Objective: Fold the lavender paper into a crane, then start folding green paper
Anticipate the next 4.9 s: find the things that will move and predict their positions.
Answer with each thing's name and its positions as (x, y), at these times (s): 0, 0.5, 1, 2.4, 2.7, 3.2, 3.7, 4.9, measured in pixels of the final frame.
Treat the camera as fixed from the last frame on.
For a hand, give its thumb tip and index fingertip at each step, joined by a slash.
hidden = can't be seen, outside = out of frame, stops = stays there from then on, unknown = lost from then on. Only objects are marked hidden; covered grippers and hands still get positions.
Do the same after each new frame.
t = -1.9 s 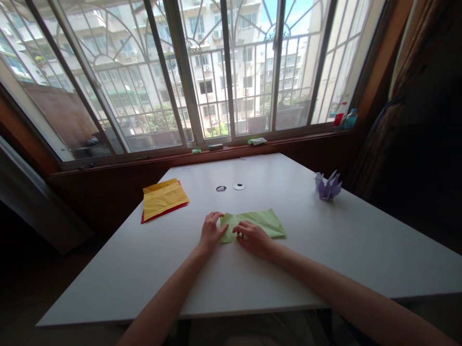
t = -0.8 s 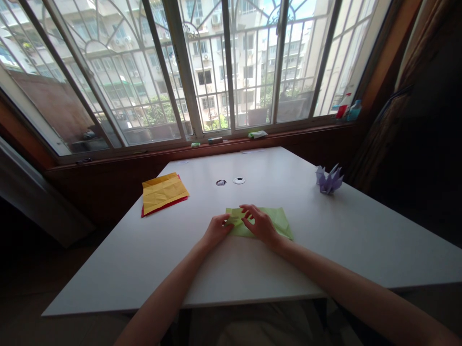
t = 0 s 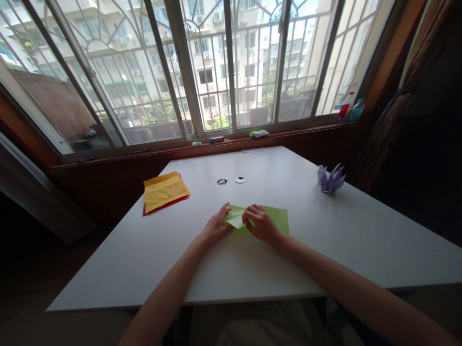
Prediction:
light green origami paper: (257, 220) (257, 223) (256, 223) (254, 222) (254, 223) (254, 222) (258, 221) (249, 214)
left hand: (234, 226)/(231, 204) (234, 223)/(240, 220) (230, 221)/(237, 218) (228, 217)/(233, 215) (228, 217)/(233, 215) (225, 219)/(234, 215) (236, 226)/(239, 216) (238, 229)/(239, 218)
right hand: (248, 220)/(244, 224) (250, 219)/(242, 209) (254, 217)/(248, 218) (249, 214)/(244, 214) (249, 215)/(243, 213) (245, 215)/(241, 216) (244, 219)/(245, 218) (246, 217)/(243, 211)

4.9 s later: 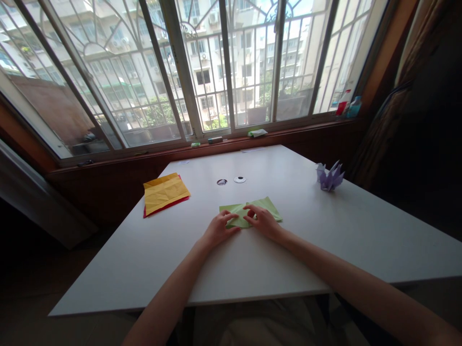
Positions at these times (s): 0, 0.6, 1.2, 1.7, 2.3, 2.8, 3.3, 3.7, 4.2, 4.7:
light green origami paper: (250, 213) (253, 215) (257, 229) (258, 230) (258, 229) stops
left hand: (239, 229)/(240, 218) (235, 222)/(242, 218) (244, 251)/(251, 241) (242, 252)/(249, 241) (240, 257)/(248, 244) (241, 253)/(248, 246) (239, 253)/(248, 248) (240, 253)/(248, 249) (239, 253)/(248, 249) (250, 266)/(252, 250)
right hand: (247, 217)/(243, 211) (251, 216)/(245, 216) (256, 233)/(256, 233) (258, 235)/(258, 234) (259, 235)/(258, 234) (259, 234)/(258, 234) (259, 234)/(258, 233) (259, 234)/(258, 232) (259, 234)/(258, 233) (261, 239)/(256, 247)

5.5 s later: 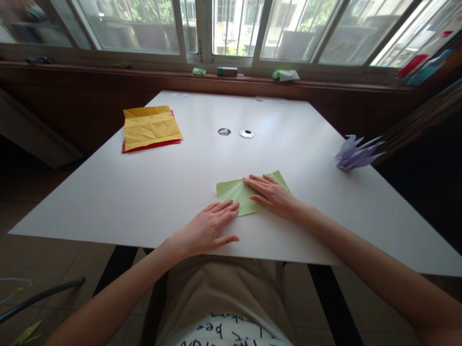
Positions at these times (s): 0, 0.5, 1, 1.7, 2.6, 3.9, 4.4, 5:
light green origami paper: (253, 194) (254, 194) (255, 194) (257, 196) (260, 202) stops
left hand: (238, 240)/(241, 215) (244, 223)/(243, 203) (223, 237)/(230, 223) (230, 209)/(230, 203) (231, 211)/(231, 213) (236, 217)/(240, 220) (231, 218)/(235, 220) (223, 216)/(225, 219)
right hand: (251, 198)/(242, 182) (251, 196)/(243, 182) (251, 196)/(243, 182) (251, 198)/(245, 188) (262, 200)/(260, 206) (263, 222)/(260, 219) stops

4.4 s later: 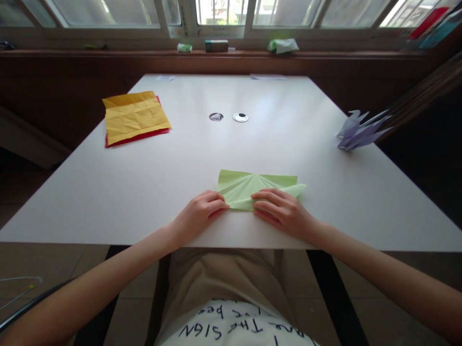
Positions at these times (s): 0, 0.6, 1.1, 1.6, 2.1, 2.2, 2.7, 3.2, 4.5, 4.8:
left hand: (225, 209)/(229, 211) (216, 208)/(219, 211) (210, 207)/(213, 211) (215, 207)/(218, 208) (215, 208)/(218, 210) (215, 209)/(218, 211) (211, 209)/(216, 210) (215, 209)/(218, 210) (228, 209)/(233, 209) (227, 213)/(234, 211)

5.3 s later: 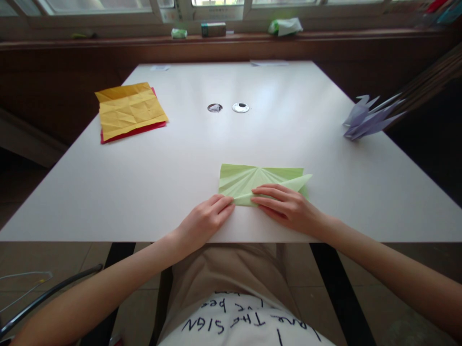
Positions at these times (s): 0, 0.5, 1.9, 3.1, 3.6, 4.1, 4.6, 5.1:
left hand: (228, 213)/(235, 208) (225, 214)/(232, 207) (234, 209)/(240, 202) (236, 209)/(240, 209) (239, 214)/(245, 205) (250, 233)/(252, 204) (248, 232)/(251, 204) (252, 226)/(250, 209)
right hand: (265, 207)/(252, 203) (265, 207)/(252, 203) (264, 207)/(252, 203) (271, 206)/(262, 206) (269, 210)/(260, 206) (255, 238)/(247, 201) (278, 217)/(275, 184) (283, 202)/(286, 172)

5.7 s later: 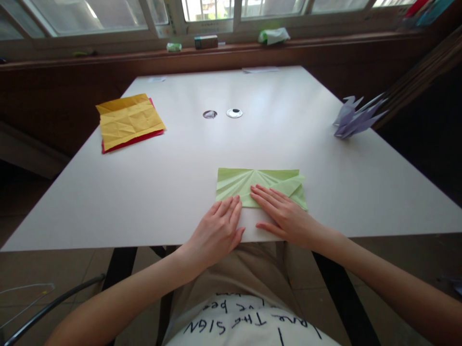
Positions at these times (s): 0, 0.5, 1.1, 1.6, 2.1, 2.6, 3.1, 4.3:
light green origami paper: (260, 188) (260, 188) (261, 189) (262, 182) (242, 188) (247, 186) (258, 189) (255, 187)
left hand: (244, 228)/(245, 204) (218, 230)/(221, 208) (221, 206)/(224, 206) (221, 184)/(223, 186) (209, 187)/(208, 186) (215, 204)/(228, 194) (224, 208)/(232, 205) (218, 227)/(222, 212)
right hand: (258, 224)/(250, 196) (258, 223)/(250, 195) (261, 220)/(252, 196) (291, 175)/(286, 169) (261, 201)/(248, 187) (259, 206)/(247, 191) (253, 219)/(246, 202) (247, 191)/(252, 193)

